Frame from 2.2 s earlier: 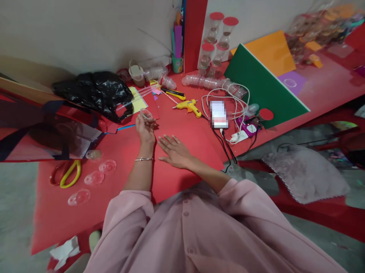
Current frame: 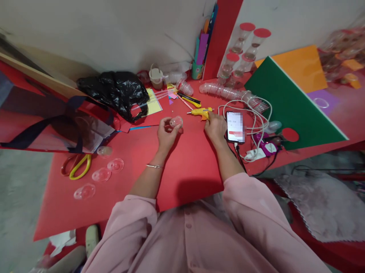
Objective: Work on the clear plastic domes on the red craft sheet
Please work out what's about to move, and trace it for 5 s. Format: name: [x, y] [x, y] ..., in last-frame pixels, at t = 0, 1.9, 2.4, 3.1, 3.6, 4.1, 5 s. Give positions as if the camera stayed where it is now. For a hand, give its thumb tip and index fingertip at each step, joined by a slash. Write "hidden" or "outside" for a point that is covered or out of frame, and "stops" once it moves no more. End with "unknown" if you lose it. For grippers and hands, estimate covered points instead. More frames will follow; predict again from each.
clear plastic dome: [176, 123] [123, 147] stops
clear plastic dome: hidden hidden hidden hidden [162, 88] [186, 134] [200, 140]
left hand: [180, 124]/[171, 119] [179, 127]/[178, 123] [171, 108]/[171, 107] [167, 79]/[170, 81] [166, 88]/[167, 87] [188, 134]/[186, 141] [205, 137]/[199, 133]
right hand: [209, 118]/[209, 112] [188, 79]/[186, 77] [166, 82]/[165, 72] [168, 80]/[167, 74] [171, 74]/[169, 67] [181, 128]/[183, 122] [195, 171]/[198, 156]

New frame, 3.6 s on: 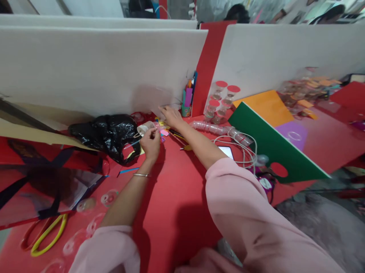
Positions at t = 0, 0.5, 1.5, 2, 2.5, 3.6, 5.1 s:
clear plastic dome: [154, 132] [179, 180] [194, 184] [196, 175] [194, 177] [199, 175] [199, 174]
pink pen: [177, 139] [177, 139] [177, 139] [177, 139] hidden [224, 170] [223, 166]
left hand: [157, 131]/[158, 130] [181, 181]/[180, 189] [199, 181]/[192, 175] [198, 177]/[195, 169] [198, 178]/[195, 169] [200, 183]/[202, 175] [196, 185]/[204, 174]
right hand: [162, 117]/[160, 111] [174, 176]/[175, 165] [193, 220]/[195, 200] [205, 200]/[201, 194] unknown

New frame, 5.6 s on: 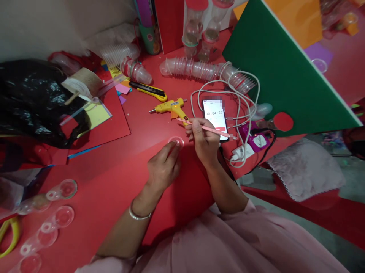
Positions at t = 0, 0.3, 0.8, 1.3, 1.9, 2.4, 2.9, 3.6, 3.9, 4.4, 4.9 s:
pink pen: [208, 129] [204, 129] [202, 129] [203, 129] [201, 126] [165, 120] [161, 124] [183, 115] [196, 122] [200, 142] [182, 158]
left hand: [173, 156]/[181, 143] [175, 156]/[180, 143] [174, 153]/[179, 143] [174, 154]/[179, 142] [174, 155]/[179, 144] [177, 157]/[179, 144] [177, 158]/[180, 146] [176, 158]/[179, 141] [176, 156]/[179, 140] [172, 156]/[177, 141] [165, 157]/[175, 142]
right hand: [194, 121]/[189, 123] [191, 122]/[186, 128] [189, 122]/[185, 128] [191, 123]/[185, 130] [186, 122]/[183, 130] [151, 127]/[163, 135] [149, 133]/[160, 140] [168, 119]/[178, 129] [182, 123]/[185, 132] [187, 143]/[186, 149] [169, 158]/[165, 154]

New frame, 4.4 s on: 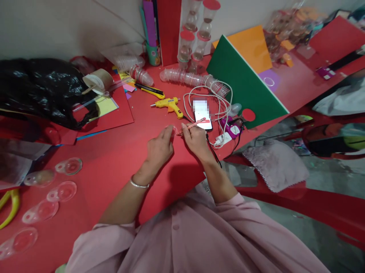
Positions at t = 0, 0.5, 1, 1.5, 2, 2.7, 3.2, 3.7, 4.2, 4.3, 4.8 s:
clear plastic dome: [171, 131] [172, 130] [172, 130] [159, 136] stops
pink pen: [191, 127] [177, 140] [188, 151] [183, 157] [183, 155] [173, 147] [169, 150] [169, 150] [169, 150] [170, 151] [175, 151]
left hand: [169, 139]/[173, 127] [163, 139]/[172, 127] [175, 136]/[176, 130] [162, 139]/[157, 129] [161, 140]/[158, 133] [160, 139]/[158, 134] [156, 142]/[158, 132] [154, 146]/[160, 133] [152, 144]/[160, 133] [152, 144]/[160, 133] [157, 147]/[162, 135]
right hand: [182, 124]/[181, 133] [167, 137]/[163, 137] [183, 149]/[177, 144] [181, 156]/[175, 153] [179, 154]/[174, 151] [167, 149]/[160, 146] [163, 151]/[159, 148] [164, 151]/[161, 150] [163, 150]/[163, 151] [164, 151]/[164, 151] [168, 148]/[163, 143]

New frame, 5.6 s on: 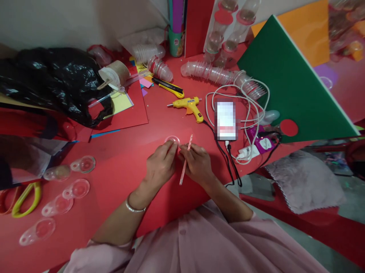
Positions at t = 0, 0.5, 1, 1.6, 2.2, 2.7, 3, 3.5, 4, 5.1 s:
clear plastic dome: [172, 143] [171, 143] [172, 143] [171, 146] [171, 143] [171, 144] [172, 145] [174, 146] [173, 146] [155, 150]
pink pen: [186, 159] [191, 161] [166, 113] [153, 127] [175, 130] [197, 133] [198, 146] [186, 158] [200, 147] [199, 147]
left hand: [172, 154]/[177, 142] [170, 156]/[177, 143] [170, 156]/[178, 144] [171, 156]/[178, 147] [169, 158]/[177, 142] [168, 157]/[175, 139] [163, 155]/[171, 139] [166, 154]/[174, 142] [175, 149]/[175, 140] [158, 153]/[156, 145]
right hand: [180, 156]/[177, 149] [184, 156]/[179, 149] [153, 124]/[162, 133] [148, 138]/[159, 142] unknown

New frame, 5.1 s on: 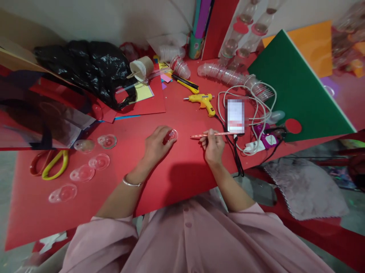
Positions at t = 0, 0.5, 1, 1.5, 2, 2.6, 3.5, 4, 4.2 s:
pink pen: [212, 134] [188, 139] [184, 143] [193, 137] [200, 129] [151, 118] [173, 106] [196, 127] [196, 132]
left hand: [174, 138]/[172, 131] [173, 140]/[166, 123] [171, 139]/[169, 128] [168, 142]/[174, 135] [171, 144]/[175, 135] [170, 147]/[176, 137] [170, 147]/[175, 134] [169, 147]/[175, 134] [164, 145]/[173, 132]
right hand: [211, 129]/[205, 134] [182, 134]/[176, 129] [176, 136]/[172, 135] [185, 131]/[178, 128] [191, 123]/[185, 121] [144, 127]/[156, 133] [163, 112]/[170, 121] [182, 127]/[183, 136] [183, 133]/[183, 140]

